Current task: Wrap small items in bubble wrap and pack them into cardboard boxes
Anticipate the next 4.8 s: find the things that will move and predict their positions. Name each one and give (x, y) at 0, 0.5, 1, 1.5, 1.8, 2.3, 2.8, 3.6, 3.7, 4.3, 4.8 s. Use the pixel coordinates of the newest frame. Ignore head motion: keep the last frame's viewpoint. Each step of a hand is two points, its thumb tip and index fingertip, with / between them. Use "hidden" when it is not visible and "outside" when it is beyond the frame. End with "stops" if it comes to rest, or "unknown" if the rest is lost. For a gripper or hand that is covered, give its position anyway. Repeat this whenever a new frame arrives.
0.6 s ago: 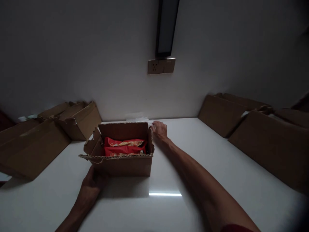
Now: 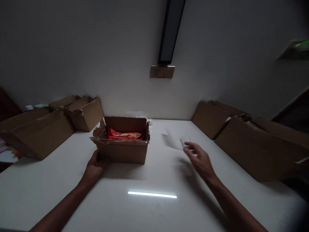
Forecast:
cardboard box with red snack packets: (123, 141) (136, 132) stops
bubble wrap sheet: (178, 142) (179, 143) (177, 148) (158, 201) (160, 202) (153, 214) (144, 211) (141, 192) (140, 191) (139, 185) (135, 187)
left hand: (109, 158)/(104, 150) (125, 146)/(119, 140) (121, 146)/(116, 138) outside/(145, 214) (143, 230)/outside outside outside (138, 220)/(137, 196) (135, 225)/(136, 203) (133, 216)/(136, 200) (129, 201)/(131, 189)
right hand: (182, 148)/(181, 143) (157, 144)/(154, 138) (175, 154)/(171, 155) (166, 221)/(161, 228) (163, 189)/(157, 182) (156, 178)/(151, 168) (144, 186)/(139, 176) (155, 225)/(147, 216) (153, 219)/(146, 212) (149, 209)/(140, 202) (147, 207)/(139, 197)

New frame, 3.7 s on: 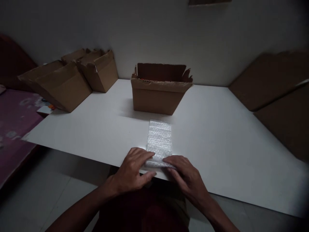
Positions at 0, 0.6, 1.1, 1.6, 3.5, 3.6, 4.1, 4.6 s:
cardboard box with red snack packets: (159, 90) (159, 90) (159, 90) (159, 90) (171, 143) (169, 143) (164, 139) (168, 145)
bubble wrap sheet: (159, 146) (158, 141) (154, 142) (155, 150) (193, 120) (169, 128) (152, 140) (163, 148)
left hand: (153, 167)/(155, 153) (151, 161)/(155, 151) (148, 151)/(150, 143) (146, 150)/(147, 142) (135, 151)/(150, 151) (135, 152)/(150, 150) (136, 151)/(151, 149) (129, 149)/(121, 130)
right hand: (169, 166)/(163, 161) (166, 160)/(158, 153) (164, 158)/(156, 150) (163, 153)/(161, 145) (195, 126)/(193, 116) (174, 134)/(172, 125) (150, 143)/(162, 148) (207, 177)/(210, 159)

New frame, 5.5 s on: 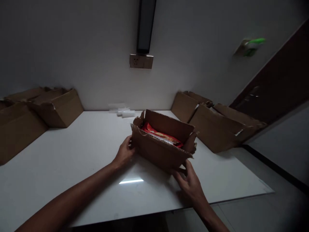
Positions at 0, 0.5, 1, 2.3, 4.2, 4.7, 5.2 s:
cardboard box with red snack packets: (163, 143) (176, 117) (179, 110) (175, 108) stops
cardboard box with white and purple packs: (60, 108) (60, 108) (60, 108) (64, 105) (117, 132) (114, 130) (112, 131)
bubble wrap sheet: hidden hidden hidden hidden hidden (145, 116) (146, 161)
left hand: (138, 146)/(136, 135) (164, 132)/(162, 122) (167, 124)/(167, 117) (66, 100)/(61, 96) (101, 145)/(93, 137) (100, 144)/(92, 135) (96, 148)/(89, 136)
right hand: (173, 166)/(177, 153) (179, 135)/(183, 130) (177, 129)/(180, 126) (126, 156)/(122, 150) unknown

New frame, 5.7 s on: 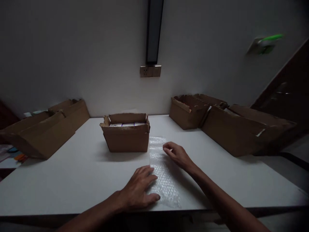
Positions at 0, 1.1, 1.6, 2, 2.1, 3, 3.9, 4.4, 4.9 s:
bubble wrap sheet: (162, 173) (164, 175) (162, 169) (158, 165) (159, 165) (162, 166) (161, 158) (163, 159) (162, 163)
left hand: (155, 198)/(157, 181) (156, 180)/(160, 178) (155, 176)/(158, 177) (155, 177)/(158, 177) (155, 178)/(158, 176) (158, 185)/(161, 185) (153, 183)/(161, 174) (159, 177)/(161, 166) (151, 179)/(156, 175)
right hand: (165, 148)/(163, 149) (151, 142)/(149, 137) (164, 154)/(162, 148) (170, 194)/(164, 189) (170, 191)/(164, 187) (176, 197)/(170, 182) (170, 180)/(165, 177) unknown

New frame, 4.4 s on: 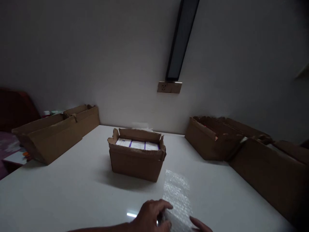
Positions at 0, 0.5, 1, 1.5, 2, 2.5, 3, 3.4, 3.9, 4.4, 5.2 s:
bubble wrap sheet: (176, 201) (176, 211) (175, 226) (181, 223) (174, 202) (174, 203) (165, 222) (161, 223) (161, 221) (166, 229) outside
left hand: (168, 231)/(172, 212) outside outside/(167, 222) outside/(162, 200) (161, 219)/(168, 209) outside (133, 208)/(139, 211) (148, 229)/(158, 230) (139, 214)/(136, 209) (140, 217)/(139, 212) (132, 229)/(132, 216)

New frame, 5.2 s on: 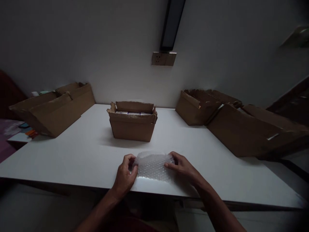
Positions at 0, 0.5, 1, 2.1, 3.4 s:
cardboard box with white and purple packs: (133, 122) (133, 122) (133, 122) (133, 122) (171, 139)
bubble wrap sheet: (154, 166) (153, 167) (152, 137) (135, 111) (170, 133)
left hand: (135, 165)/(135, 159) (133, 164)/(135, 162) (127, 142)/(134, 140) (127, 109)/(121, 113) (146, 142)/(147, 131)
right hand: (165, 162)/(168, 162) (170, 166)/(169, 160) (172, 143)/(168, 137) (144, 111)/(145, 114) (191, 159)/(195, 151)

